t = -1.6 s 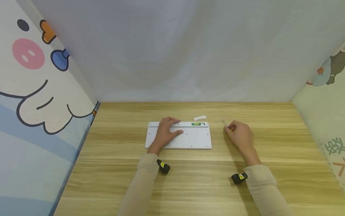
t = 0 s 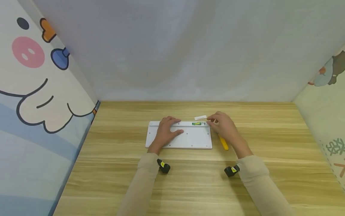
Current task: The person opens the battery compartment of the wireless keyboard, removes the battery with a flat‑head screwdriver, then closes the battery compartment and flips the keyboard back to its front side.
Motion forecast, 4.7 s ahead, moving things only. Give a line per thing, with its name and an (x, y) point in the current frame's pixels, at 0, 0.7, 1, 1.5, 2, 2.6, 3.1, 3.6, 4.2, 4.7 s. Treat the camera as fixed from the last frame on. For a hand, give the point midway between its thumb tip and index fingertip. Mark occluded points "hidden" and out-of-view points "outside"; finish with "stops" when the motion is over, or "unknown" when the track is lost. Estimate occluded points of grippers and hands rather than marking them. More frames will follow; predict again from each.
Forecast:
yellow-handled screwdriver: (222, 138) (214, 139) stops
green battery: (197, 124) (197, 124) (197, 124) (200, 121) (207, 117) (212, 117) stops
right hand: (204, 121) (197, 123) (197, 123) (200, 119) (207, 116) (212, 116) (214, 117) (213, 118) (211, 117) (202, 117)

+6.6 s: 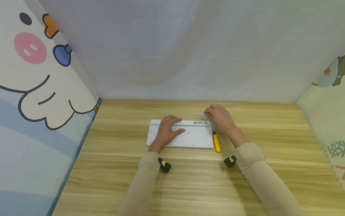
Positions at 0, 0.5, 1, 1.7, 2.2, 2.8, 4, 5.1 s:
white battery cover: (202, 115) (200, 120) (199, 123) (199, 123) (199, 122) (201, 123) stops
right hand: (201, 114) (200, 117) (199, 120) (199, 120) (198, 120) (199, 121) (199, 121) (213, 135)

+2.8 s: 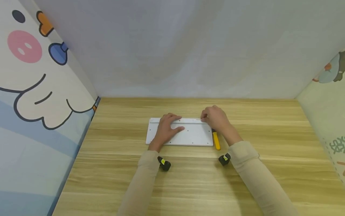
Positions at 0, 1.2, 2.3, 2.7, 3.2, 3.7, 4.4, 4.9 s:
white wireless keyboard: (180, 131) (180, 131) (180, 131) (180, 131) (180, 131) (179, 132) (178, 130) (178, 124)
left hand: (180, 121) (180, 122) (190, 124) (202, 129) (206, 130) (205, 129) (203, 125) (201, 117)
right hand: (198, 119) (199, 119) (212, 133) (211, 134) (212, 133) (212, 134) (215, 134) (216, 134)

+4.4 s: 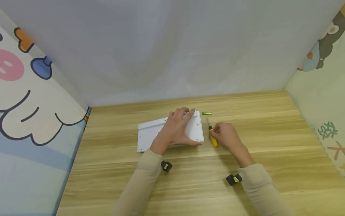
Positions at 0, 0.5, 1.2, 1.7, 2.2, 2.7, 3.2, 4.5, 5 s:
white wireless keyboard: (170, 132) (169, 126) (170, 121) (170, 118) (170, 118) (169, 120) (172, 120) stops
left hand: (194, 125) (190, 117) (181, 107) (173, 104) (167, 104) (163, 105) (166, 107) (159, 103) (152, 106)
right hand: (208, 132) (209, 131) (210, 131) (209, 131) (210, 131) (209, 129) (192, 127) (182, 134) (189, 130)

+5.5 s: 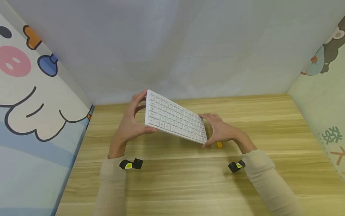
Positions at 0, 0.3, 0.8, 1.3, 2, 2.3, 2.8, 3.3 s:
white wireless keyboard: (176, 119) (176, 119) (174, 123) (174, 127) (176, 130) stops
left hand: (153, 110) (149, 114) (145, 120) (146, 126) (149, 131) stops

